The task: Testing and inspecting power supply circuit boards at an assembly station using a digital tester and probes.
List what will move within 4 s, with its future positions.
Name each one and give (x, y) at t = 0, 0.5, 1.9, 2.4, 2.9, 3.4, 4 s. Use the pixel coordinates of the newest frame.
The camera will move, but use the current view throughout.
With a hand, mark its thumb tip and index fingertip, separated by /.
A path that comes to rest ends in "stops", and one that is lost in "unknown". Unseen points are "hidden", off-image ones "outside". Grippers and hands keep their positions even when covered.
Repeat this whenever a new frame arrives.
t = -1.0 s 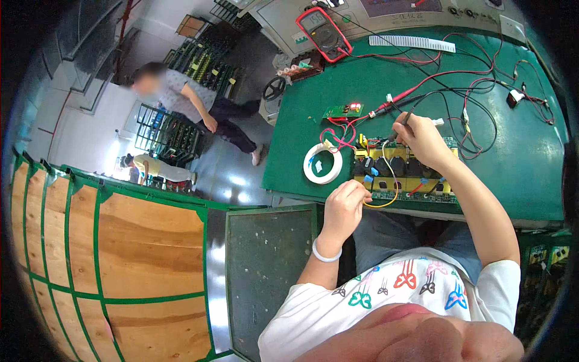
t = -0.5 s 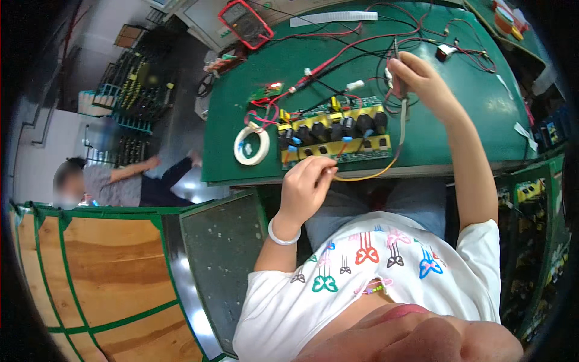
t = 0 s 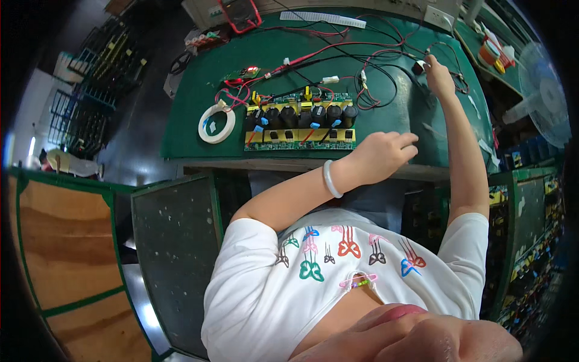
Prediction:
white label strip: (323, 18) (323, 18) (323, 18) (323, 18) (322, 18) (323, 17) (238, 187)
black test probe: (428, 56) (429, 84) hidden hidden hidden (424, 89) (424, 89)
left hand: (400, 163)/(408, 152) (262, 116)/(262, 105) (237, 97)/(241, 95) (234, 155)/(238, 141) (237, 194)/(238, 185) (276, 183)/(281, 173) (292, 195)/(283, 155)
right hand: (421, 64)/(425, 61) (420, 65)/(426, 60) (351, 75)/(347, 63) (371, 41)/(369, 35) (368, 31)/(372, 33) (385, 31)/(377, 23) (352, 208)/(343, 193)

